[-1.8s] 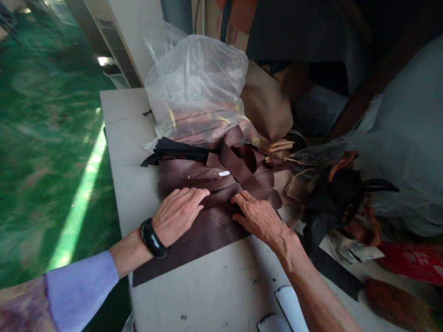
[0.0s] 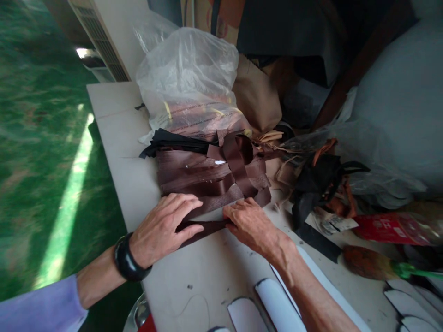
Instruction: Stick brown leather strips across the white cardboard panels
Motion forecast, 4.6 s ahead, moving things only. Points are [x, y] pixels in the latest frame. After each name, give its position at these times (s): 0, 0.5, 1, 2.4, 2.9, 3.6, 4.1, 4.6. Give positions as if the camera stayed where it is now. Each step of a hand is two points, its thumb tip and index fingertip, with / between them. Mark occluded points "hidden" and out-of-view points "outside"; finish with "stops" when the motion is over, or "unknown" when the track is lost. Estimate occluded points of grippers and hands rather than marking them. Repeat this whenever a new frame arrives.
bunch of brown leather strips: [204, 230] [193, 283] outside hidden outside outside outside outside
left hand: [200, 224]/[202, 206] [198, 323]/[191, 299] outside unknown
right hand: [228, 221]/[226, 224] [230, 269]/[235, 258] outside unknown

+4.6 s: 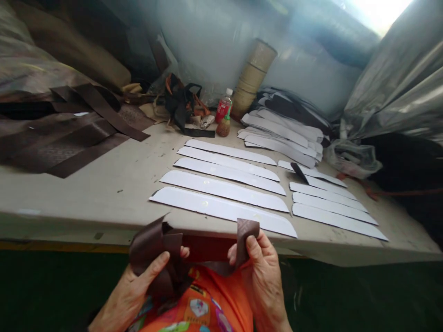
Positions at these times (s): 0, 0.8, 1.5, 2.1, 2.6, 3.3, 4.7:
bunch of brown leather strips: [156, 254] [204, 235] [207, 218] [255, 251] [254, 249] [255, 247] [253, 244]
brown leather strip: [239, 251] [243, 281] [262, 254] [261, 226] [259, 223] stops
left hand: [174, 255]/[181, 254] [248, 268]/[229, 264] [241, 236]/[230, 239] [253, 241]/[261, 232] [250, 238]/[262, 226] [250, 238]/[261, 224] [249, 230]/[260, 222]
right hand: [238, 238]/[231, 241] [242, 286]/[235, 282] [265, 257]/[259, 249] [261, 238]/[256, 233] [260, 237]/[256, 231] [260, 234]/[256, 231] [264, 232]/[261, 224]

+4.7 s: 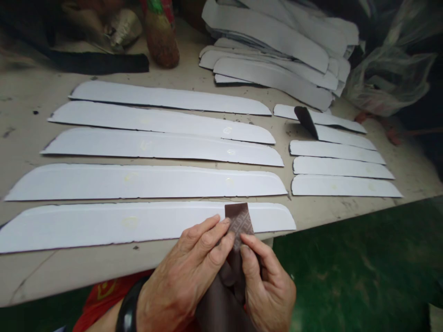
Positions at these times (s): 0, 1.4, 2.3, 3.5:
left hand: [214, 267]/[237, 239] [211, 274]/[230, 251] [209, 267]/[231, 239] [214, 261]/[235, 233]
right hand: [245, 249]/[239, 239] [245, 247]/[241, 234] [242, 245]/[238, 231] [240, 245]/[237, 229]

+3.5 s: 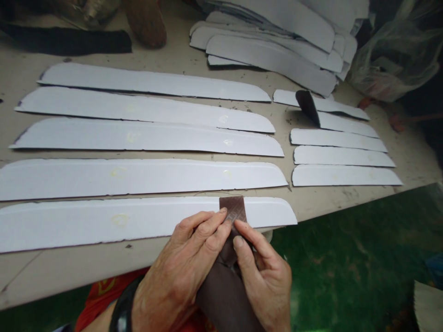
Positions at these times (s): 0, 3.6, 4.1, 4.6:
bunch of brown leather strips: [221, 300] outside outside outside

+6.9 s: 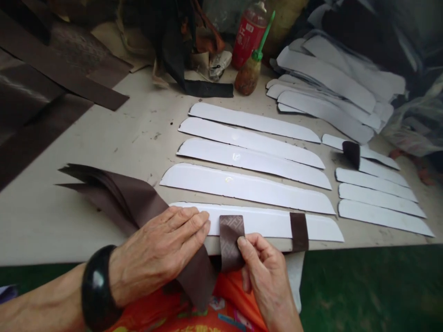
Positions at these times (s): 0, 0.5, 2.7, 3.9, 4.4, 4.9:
bunch of brown leather strips: [142, 207] [139, 202] [180, 300] hidden hidden [217, 234]
brown leather strip: [232, 242] [230, 231] [201, 240] [201, 240] hidden hidden
brown leather strip: hidden hidden hidden [240, 240] [233, 203] [230, 198]
left hand: [191, 240]/[211, 229] [203, 230]/[224, 220] [215, 323]/[210, 325] unknown
right hand: [241, 233]/[240, 254] [238, 225]/[240, 246] [211, 280]/[215, 305] [255, 222]/[244, 225] [230, 197]/[229, 214] [231, 189]/[232, 209]

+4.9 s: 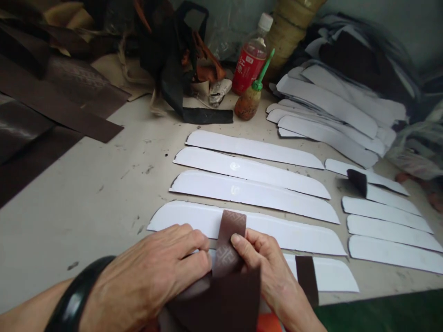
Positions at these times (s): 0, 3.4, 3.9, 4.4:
bunch of brown leather strips: [211, 304] [284, 264] hidden hidden
brown leather strip: [228, 247] hidden [212, 229] [212, 229]
brown leather strip: hidden hidden [318, 275] [315, 256]
left hand: [200, 274]/[201, 279] [305, 257]/[287, 285] unknown

